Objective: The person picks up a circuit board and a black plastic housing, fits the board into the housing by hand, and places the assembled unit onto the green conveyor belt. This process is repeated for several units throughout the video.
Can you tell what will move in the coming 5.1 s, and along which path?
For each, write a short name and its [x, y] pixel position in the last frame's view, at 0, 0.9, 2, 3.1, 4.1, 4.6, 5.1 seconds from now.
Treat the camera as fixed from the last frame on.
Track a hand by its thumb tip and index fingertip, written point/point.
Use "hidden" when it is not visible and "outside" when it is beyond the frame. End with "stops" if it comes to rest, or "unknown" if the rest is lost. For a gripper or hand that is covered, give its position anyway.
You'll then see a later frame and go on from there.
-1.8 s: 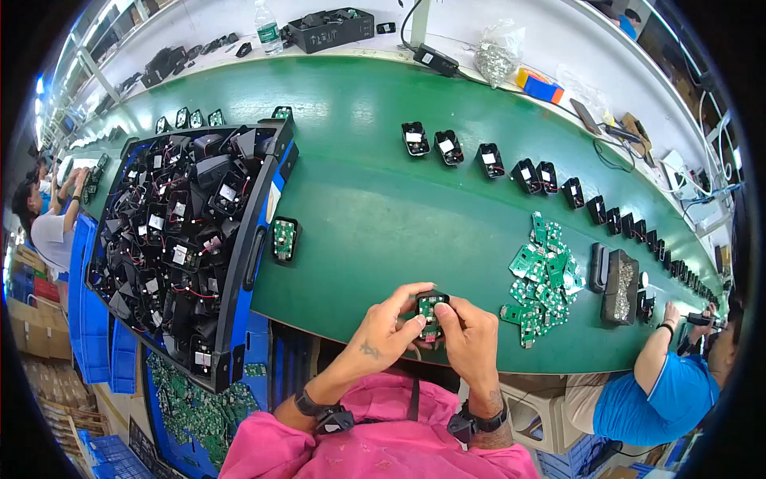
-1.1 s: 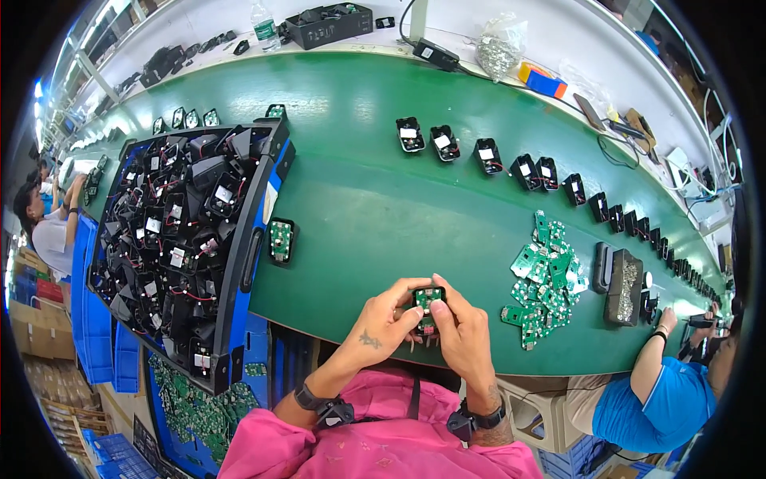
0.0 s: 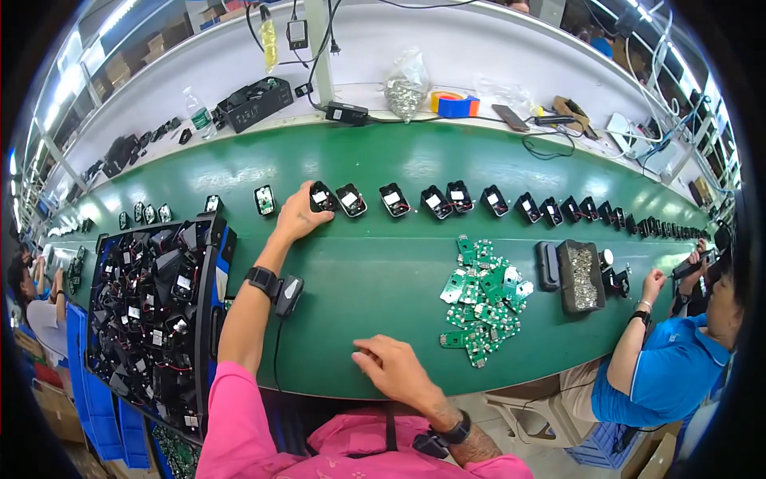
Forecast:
black plastic housing: [322, 199] [336, 334] [337, 355] [335, 349] [352, 353] [341, 348] [344, 347]
green circuit board: hidden [445, 262] [394, 336] [378, 362] [371, 359] stops
left hand: [330, 215]/[312, 182] [370, 351]/[345, 307] [366, 380]/[352, 324] [366, 377]/[350, 323] [372, 366]/[370, 333] [365, 371]/[360, 333] [364, 373]/[362, 333]
right hand: [357, 356]/[358, 347] [452, 261]/[454, 255] [407, 326]/[399, 329] [389, 357]/[387, 353] [378, 355]/[373, 354] [380, 363]/[385, 363] [382, 368]/[387, 366]

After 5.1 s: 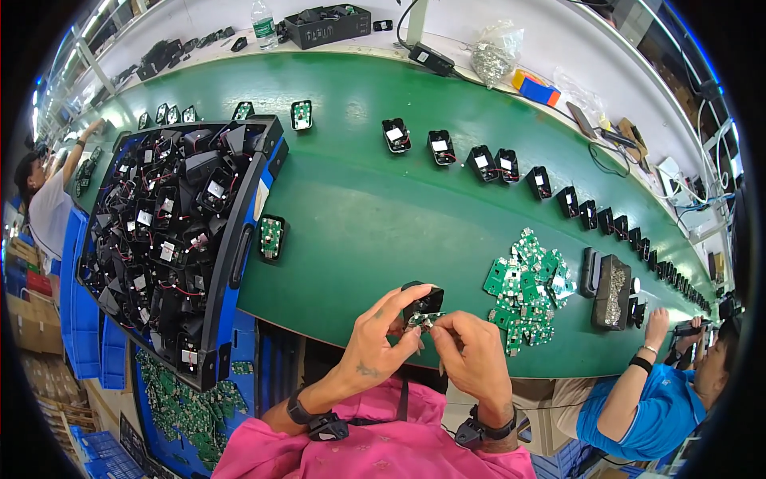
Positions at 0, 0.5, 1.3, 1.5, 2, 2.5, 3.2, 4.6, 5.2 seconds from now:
black plastic housing: [423, 302] [445, 305] [445, 297] [448, 285] [458, 259] [433, 224] [422, 232] [324, 82] [324, 82]
green circuit board: [423, 320] [442, 322] [448, 312] [451, 301] [457, 284] [432, 233] [422, 232] [324, 82] [324, 82]
black plastic housing: [396, 135] [396, 135] [396, 135] [396, 135] [396, 135] [396, 135] [396, 135] [396, 135] [409, 203]
left hand: [412, 332]/[424, 289] [411, 336]/[431, 295] [410, 321]/[407, 271] [412, 317]/[407, 265] [422, 292]/[426, 255] [407, 286]/[423, 244] [408, 266]/[410, 241] [349, 139]/[335, 99] [417, 234]/[398, 175]
right hand: [435, 331]/[439, 330] [430, 333]/[433, 330] [422, 305]/[423, 306] [424, 302]/[426, 304] [426, 292]/[427, 314] [429, 272]/[435, 287] [426, 260]/[428, 240] [481, 293]/[500, 267] [499, 268]/[483, 270]

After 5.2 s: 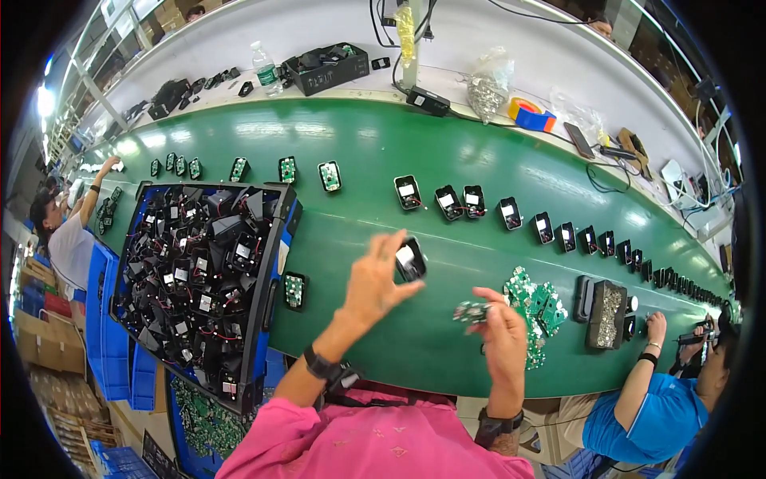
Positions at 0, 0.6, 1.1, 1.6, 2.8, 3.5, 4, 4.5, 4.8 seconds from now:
black plastic housing: [409, 260] [412, 305] [412, 310] [424, 306] [428, 308] [427, 307] [431, 309] [425, 310] [418, 301]
green circuit board: [473, 313] [462, 305] [430, 319] [422, 312] [418, 320] [423, 318] [433, 321] [425, 323] [425, 312]
left hand: [419, 282]/[400, 233] [420, 329]/[407, 281] [418, 337]/[412, 286] [422, 328]/[420, 287] [419, 333]/[431, 297] [420, 334]/[431, 295] [419, 336]/[437, 306] [419, 335]/[420, 292] [420, 330]/[413, 285]
right hand: [490, 310]/[476, 311] [482, 306]/[467, 310] [453, 312]/[445, 321] [444, 315]/[444, 311] [432, 335]/[436, 334] [435, 338]/[437, 338] [435, 337]/[439, 338] [429, 319]/[436, 323] [428, 318]/[425, 320]

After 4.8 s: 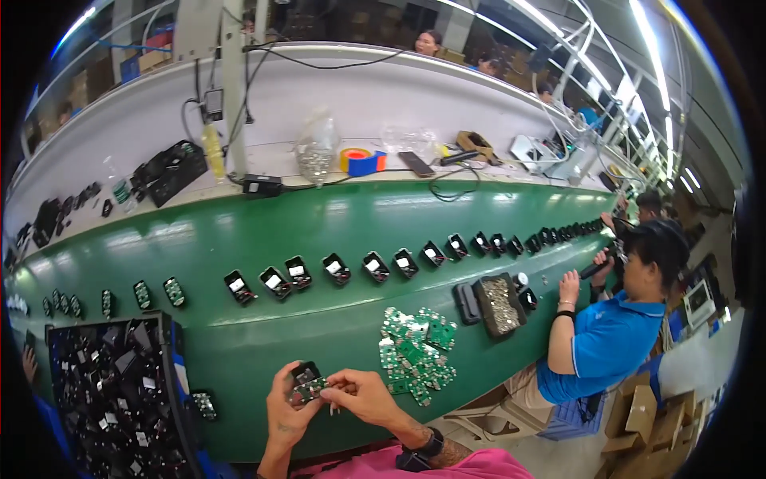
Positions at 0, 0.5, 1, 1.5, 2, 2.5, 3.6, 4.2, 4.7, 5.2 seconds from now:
black plastic housing: [305, 380] [330, 384] [318, 377] [322, 385] [318, 387] [307, 377] [180, 291] stops
green circuit board: [311, 388] [335, 395] [324, 385] [322, 387] [318, 387] [306, 376] [180, 291] stops
black plastic housing: [239, 287] [239, 287] [239, 287] [239, 287] [239, 287] [239, 287] [297, 361] [309, 380] [308, 388] [330, 392]
left hand: [324, 401]/[298, 365] [329, 404]/[314, 370] [308, 393]/[300, 365] [309, 401]/[302, 374] [303, 393]/[298, 372] [290, 387]/[285, 366] [287, 377]/[270, 335] [317, 402]/[291, 366] [317, 400]/[307, 379] [345, 414]/[326, 376]
right hand: [324, 388]/[324, 390] [330, 382]/[334, 393] [319, 389]/[333, 399] [317, 389]/[339, 399] [312, 385]/[314, 378] [297, 373]/[289, 359] [312, 386]/[312, 380] [409, 358]/[416, 340] [411, 364]/[415, 348] [417, 358]/[412, 344]

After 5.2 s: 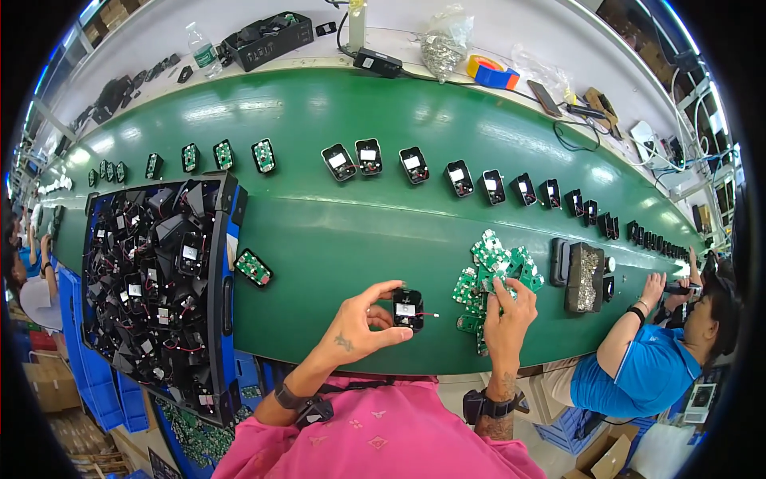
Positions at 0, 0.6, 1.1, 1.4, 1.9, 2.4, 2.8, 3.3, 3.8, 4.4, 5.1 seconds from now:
black plastic housing: [407, 309] [406, 307] [401, 298] [408, 303] [407, 303] [409, 307] [408, 298] [399, 292] [394, 291] [395, 289] [307, 300]
green circuit board: [493, 285] [433, 319] [431, 334] [436, 310] [433, 310] [434, 306] [406, 309] [396, 304] [398, 308] [400, 305] [320, 287]
left hand: [405, 335]/[400, 285] [408, 335]/[396, 280] [403, 325]/[392, 274] [407, 332]/[399, 279] [408, 330]/[400, 278] [407, 334]/[400, 280] [404, 322]/[402, 273] [396, 312]/[395, 271] [391, 316]/[392, 277] [390, 312]/[400, 280] [342, 287]/[331, 253]
right hand: [495, 299]/[496, 282] [439, 319]/[439, 307] [437, 330]/[441, 316] [441, 309]/[447, 298] [439, 306]/[443, 296] [439, 304]/[442, 296] [413, 308]/[418, 297] [407, 309]/[406, 304] [411, 317]/[416, 315] [405, 312]/[409, 312] [341, 277]/[349, 271]

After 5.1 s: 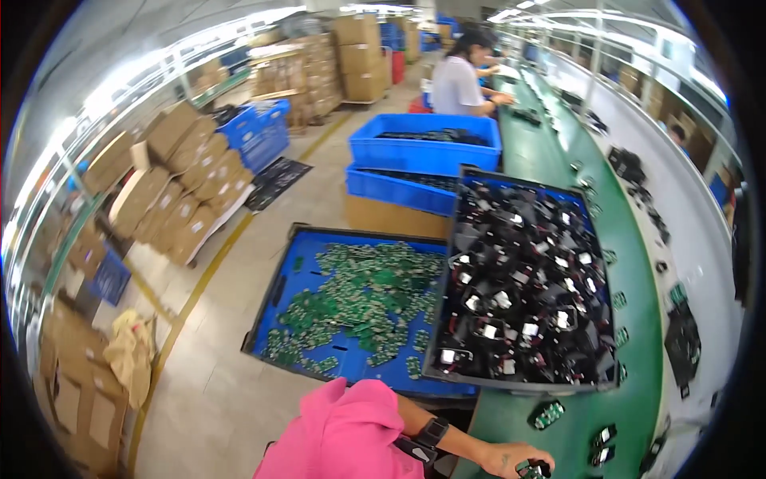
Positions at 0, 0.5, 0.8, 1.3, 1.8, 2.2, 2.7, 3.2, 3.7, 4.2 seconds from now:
black plastic housing: [534, 469] [534, 467] [534, 465] outside outside [555, 464] [617, 401] [617, 390] stops
green circuit board: [534, 472] [533, 469] [533, 468] outside outside [551, 464] [590, 424] [617, 390] stops
black plastic housing: [604, 435] [604, 435] [604, 435] [604, 435] [604, 435] [604, 435] [604, 435] [604, 416] outside outside
left hand: outside/[549, 471] [542, 459]/[556, 454] [524, 468]/[547, 461] outside [507, 477]/[522, 472] [545, 454]/[561, 448] [606, 397]/[623, 378] [591, 426]/[614, 411] outside/[552, 475] outside
right hand: outside [544, 439]/[533, 442] [538, 471]/outside outside outside/[530, 478] [523, 477]/[539, 472] outside outside outside outside

